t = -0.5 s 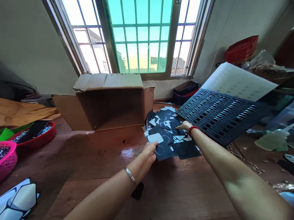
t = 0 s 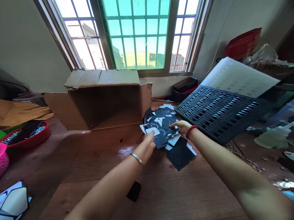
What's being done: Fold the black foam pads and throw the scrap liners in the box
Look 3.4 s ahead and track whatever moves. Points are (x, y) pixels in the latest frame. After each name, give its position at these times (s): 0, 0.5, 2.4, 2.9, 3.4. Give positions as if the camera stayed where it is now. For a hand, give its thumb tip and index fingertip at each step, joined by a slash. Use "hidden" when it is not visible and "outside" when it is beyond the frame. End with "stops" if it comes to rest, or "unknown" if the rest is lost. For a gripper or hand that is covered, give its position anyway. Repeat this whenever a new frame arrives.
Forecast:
bunch of black and white scrap liners: (159, 133) (161, 139) (110, 108) (113, 110) (113, 110)
pile of black and white scrap liners: (163, 114) (163, 114) (163, 114) (163, 122) (163, 123)
stack of black and white sheets: (180, 153) (185, 165) (175, 179) stops
black square liner sheet: hidden hidden (121, 138) (127, 136) (128, 135)
right hand: (169, 121)/(168, 121) (168, 128)/(168, 129) (125, 104)/(125, 102) (164, 107)/(166, 108) (160, 112)/(162, 110)

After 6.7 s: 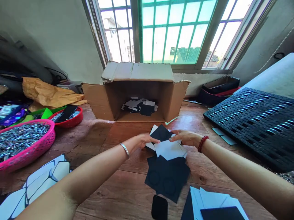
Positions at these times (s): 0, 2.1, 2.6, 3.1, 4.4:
pile of black and white scrap liners: (165, 147) (156, 171) (200, 207) (202, 219) (146, 116)
stack of black and white sheets: (214, 207) hidden outside outside outside
left hand: (161, 142)/(158, 140) (162, 180)/(157, 169) outside/(187, 181) unknown

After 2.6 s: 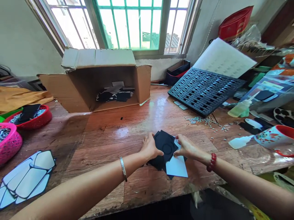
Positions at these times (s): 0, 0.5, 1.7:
pile of black and white scrap liners: (163, 149) (164, 154) (118, 97)
stack of black and white sheets: (175, 163) (175, 169) (165, 165)
right hand: (175, 155)/(175, 143) (175, 156)/(171, 141) (126, 99)/(130, 99)

